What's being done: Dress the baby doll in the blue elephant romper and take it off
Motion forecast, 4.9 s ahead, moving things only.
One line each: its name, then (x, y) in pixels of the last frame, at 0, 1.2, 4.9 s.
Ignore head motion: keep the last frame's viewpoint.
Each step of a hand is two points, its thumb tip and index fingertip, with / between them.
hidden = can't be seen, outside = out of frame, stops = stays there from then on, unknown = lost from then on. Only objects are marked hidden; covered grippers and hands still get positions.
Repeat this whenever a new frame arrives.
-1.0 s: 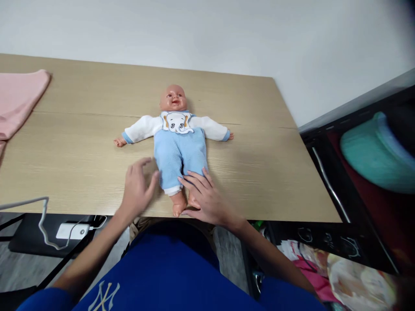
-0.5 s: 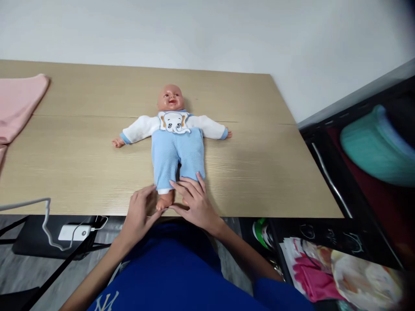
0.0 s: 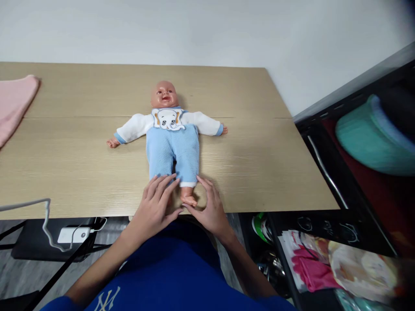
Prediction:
blue elephant romper: (172, 145) (173, 153) (120, 150)
left hand: (182, 208)/(182, 180) (195, 133)/(196, 111) unknown
right hand: (186, 201)/(197, 177) (205, 129)/(211, 113) (150, 137)/(155, 139)

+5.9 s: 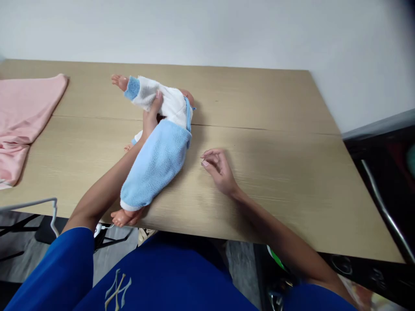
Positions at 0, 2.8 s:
baby doll in white outfit: (170, 121) (174, 281)
blue elephant romper: (159, 157) (216, 274)
right hand: (203, 162)/(206, 157) outside

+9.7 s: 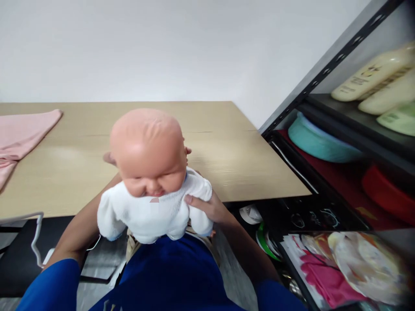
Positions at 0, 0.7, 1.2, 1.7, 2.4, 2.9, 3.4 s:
baby doll in white outfit: (156, 212) (163, 174) (164, 161) (165, 153) stops
right hand: (182, 198)/(179, 169) (179, 155)/(176, 157) (183, 150)/(185, 140) (185, 152)/(188, 143) (186, 156)/(188, 148) stops

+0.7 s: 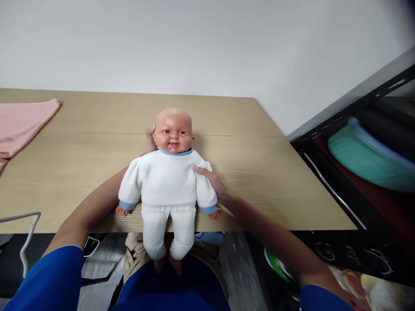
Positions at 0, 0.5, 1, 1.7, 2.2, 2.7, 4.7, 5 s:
baby doll in white outfit: (170, 186) (171, 167) (172, 155) stops
right hand: (191, 168)/(186, 167) (196, 159)/(198, 145) (197, 160)/(201, 148) (197, 165)/(201, 154) (198, 165)/(201, 155) (198, 165)/(201, 154) (228, 245)/(220, 239) (215, 221)/(216, 218)

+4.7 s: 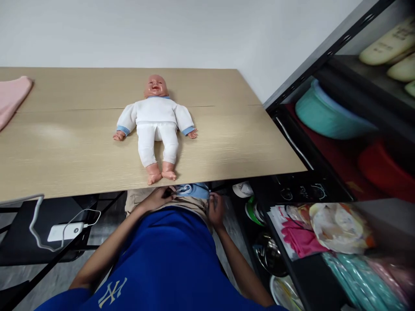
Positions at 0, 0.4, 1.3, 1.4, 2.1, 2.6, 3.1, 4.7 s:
blue elephant romper: (193, 191) (196, 191) (184, 206) (187, 205) (177, 205) (171, 216) (182, 207) (160, 207)
left hand: (177, 196)/(177, 192) (188, 199)/(186, 197) (180, 224)/(184, 192) (182, 226)/(187, 200) (164, 211)/(170, 204) (164, 215)/(165, 202) (158, 196)/(163, 191) (132, 228)/(148, 205)
right hand: (211, 196)/(206, 195) (201, 182)/(203, 181) (201, 218)/(199, 221) (200, 210)/(200, 213) (187, 201)/(185, 194) (181, 211)/(186, 205) (176, 203)/(169, 182) unknown

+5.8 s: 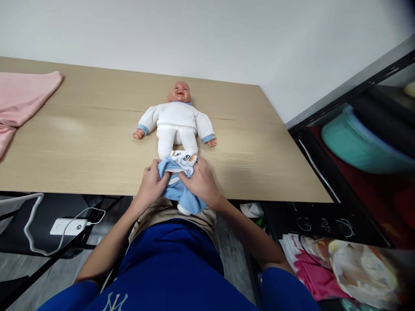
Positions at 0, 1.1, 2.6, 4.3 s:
blue elephant romper: (180, 180) (179, 175) (188, 163) (195, 163)
left hand: (169, 170)/(166, 167) (163, 169)/(159, 158) (180, 154)/(180, 141) (194, 159)/(189, 166)
right hand: (181, 171)/(180, 162) (178, 168)/(176, 155) (191, 162)/(181, 147) (213, 168)/(199, 167)

